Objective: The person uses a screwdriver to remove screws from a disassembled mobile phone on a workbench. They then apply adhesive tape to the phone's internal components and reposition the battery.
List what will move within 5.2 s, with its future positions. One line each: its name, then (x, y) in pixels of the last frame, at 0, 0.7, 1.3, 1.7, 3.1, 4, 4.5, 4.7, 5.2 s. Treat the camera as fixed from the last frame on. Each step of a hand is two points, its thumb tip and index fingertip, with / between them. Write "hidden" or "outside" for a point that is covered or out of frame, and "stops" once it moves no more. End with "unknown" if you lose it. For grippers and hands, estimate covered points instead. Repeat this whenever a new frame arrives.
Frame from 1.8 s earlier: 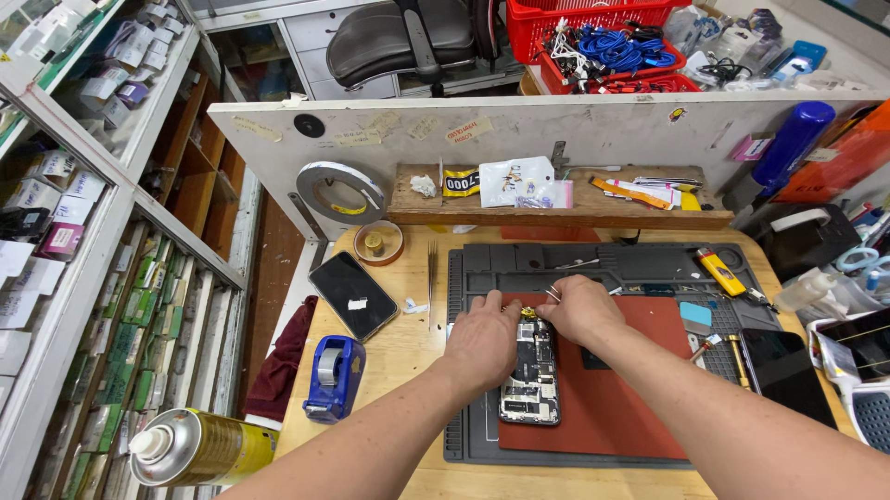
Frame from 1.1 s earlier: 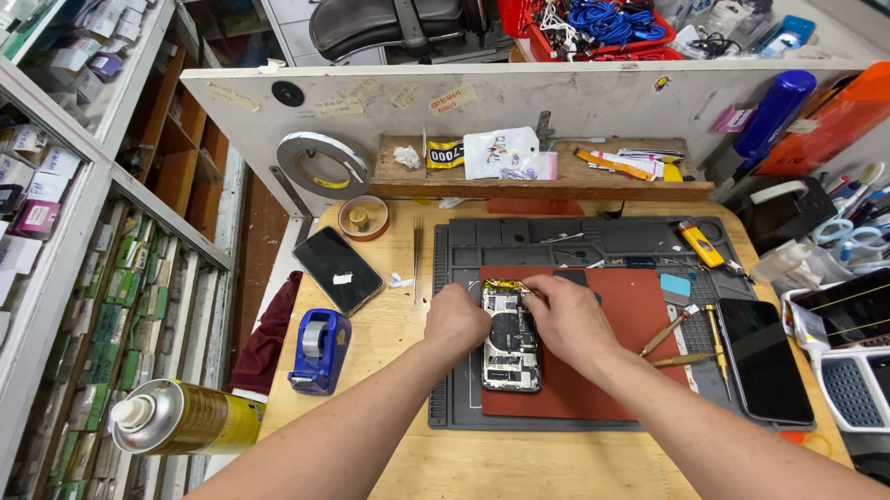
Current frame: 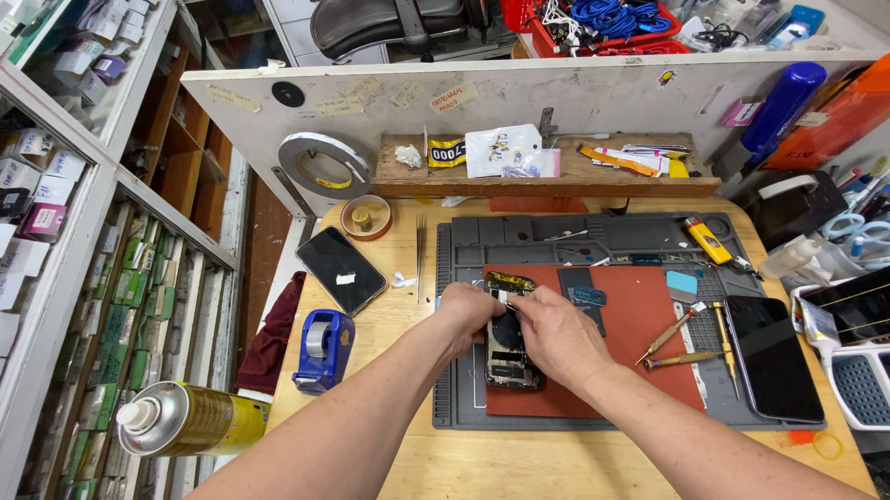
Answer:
black phone battery: (581, 301) (581, 301) (581, 301) (581, 301) (581, 301) (581, 301) (581, 301) (599, 316) (549, 314)
slim metal hand tool: (510, 306) (507, 305) hidden hidden (535, 279) (632, 275) (681, 301) stops
small dark blue oblong film piece: (587, 296) (587, 296) (587, 296) (587, 296) (587, 296) (587, 296) (614, 282) stops
small blue and white adhesive backing strip: (502, 296) (500, 296) (501, 297) (501, 297) (478, 284) (444, 307) stops
left hand: (504, 304)/(500, 303) (505, 306)/(500, 303) (503, 307)/(496, 303) (504, 308)/(498, 303) (507, 308)/(489, 298) (427, 276)/(423, 259) (482, 338)/(477, 338) (483, 330)/(479, 331) (511, 270)/(525, 285)
right hand: (521, 314)/(511, 302) (521, 316)/(509, 302) (518, 324)/(509, 305) (518, 315)/(511, 303) (544, 286)/(537, 275) (607, 293)/(615, 278) (593, 293)/(617, 275) (566, 315)/(598, 295) (528, 293)/(538, 289)

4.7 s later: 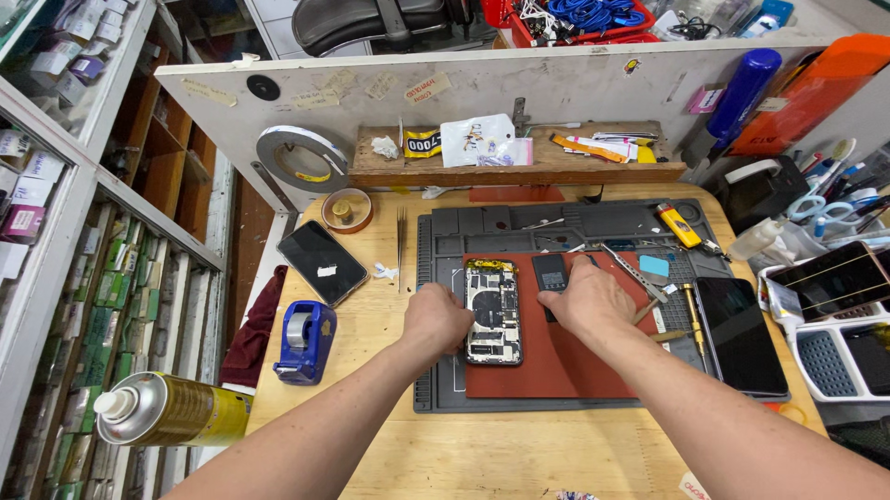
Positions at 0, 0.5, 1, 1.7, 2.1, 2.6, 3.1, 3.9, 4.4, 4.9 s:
black phone battery: (552, 283) (494, 275) (487, 297) stops
left hand: (462, 318)/(458, 318) (487, 257)/(502, 272) (480, 295)/(483, 294) (483, 294)/(481, 290) (484, 299)/(482, 296) (479, 304)/(479, 297) (477, 300)/(477, 292) (475, 301)/(476, 292) (474, 301)/(475, 292) (474, 299)/(458, 288)
right hand: (542, 300)/(573, 281) (503, 279)/(514, 275) (539, 292)/(534, 288) (526, 296)/(524, 295) (514, 306)/(524, 298) (513, 312)/(529, 299) (518, 311)/(526, 299) (519, 305)/(523, 300) (511, 312)/(526, 299) (509, 313)/(526, 297)

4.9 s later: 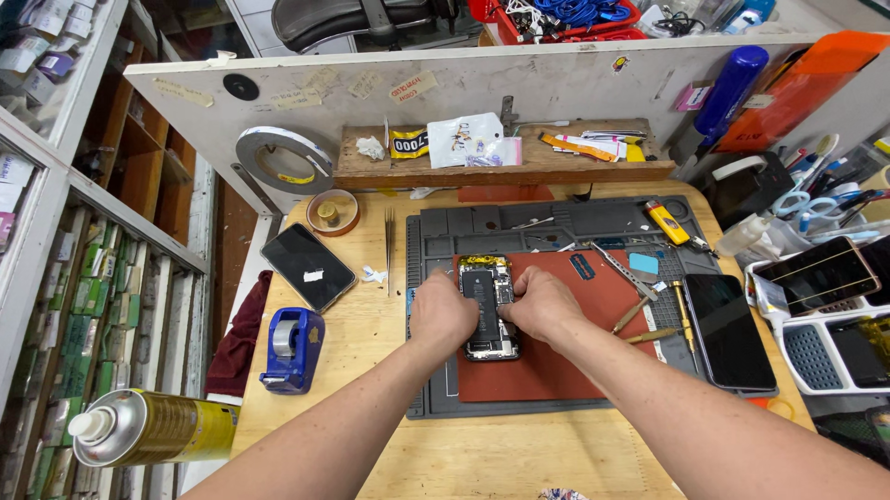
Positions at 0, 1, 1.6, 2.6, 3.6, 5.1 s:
opened phone with exposed internals: (487, 308) (487, 295) (492, 301) (498, 293) (493, 297) (486, 300)
black phone battery: (480, 306) (477, 292) (484, 299) (488, 289) (486, 297) (478, 304)
left hand: (465, 301)/(450, 290) (482, 288)/(478, 284) (491, 297)/(491, 289) (498, 310)/(494, 293) (488, 279)/(489, 279) (469, 283)/(476, 286)
right hand: (501, 314)/(518, 298) (508, 286)/(506, 278) (507, 299)/(507, 291) (511, 294)/(508, 288) (513, 292)/(506, 294) (508, 309)/(502, 307)

